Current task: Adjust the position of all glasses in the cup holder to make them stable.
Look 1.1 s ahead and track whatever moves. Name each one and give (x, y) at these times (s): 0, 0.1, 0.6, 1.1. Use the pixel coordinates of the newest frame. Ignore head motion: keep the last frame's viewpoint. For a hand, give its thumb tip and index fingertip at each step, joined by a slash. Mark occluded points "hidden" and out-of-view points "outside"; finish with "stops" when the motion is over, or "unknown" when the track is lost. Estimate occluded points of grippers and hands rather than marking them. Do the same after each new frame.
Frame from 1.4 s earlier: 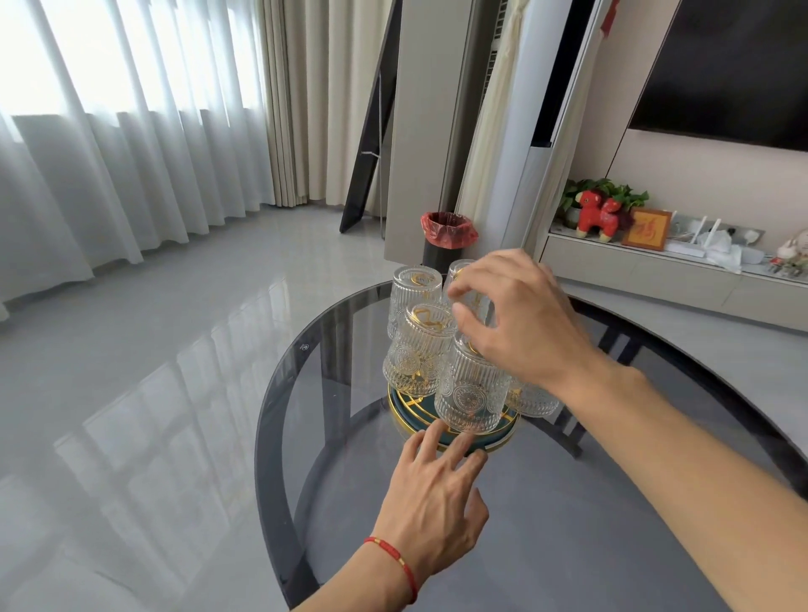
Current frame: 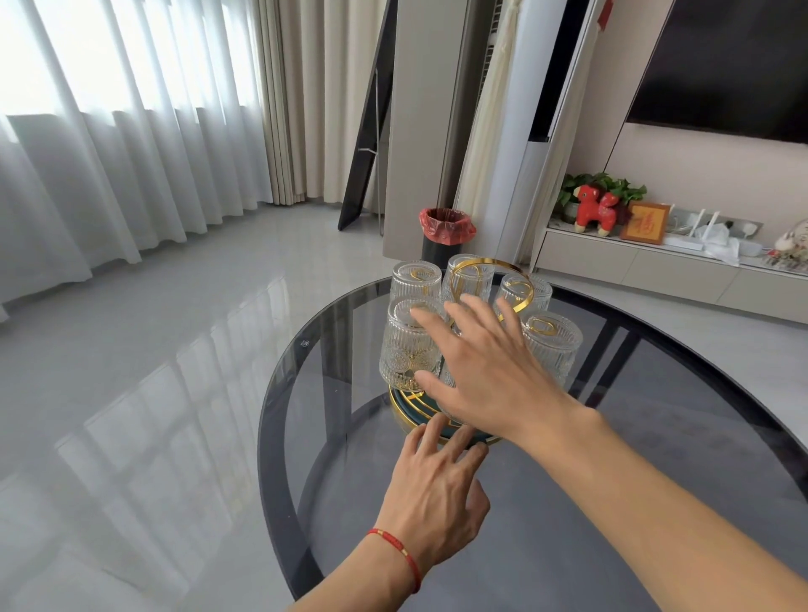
right hand: (414, 369)/(417, 302) (417, 362)/(420, 299) (492, 355)/(495, 318) (474, 380)/(492, 306)

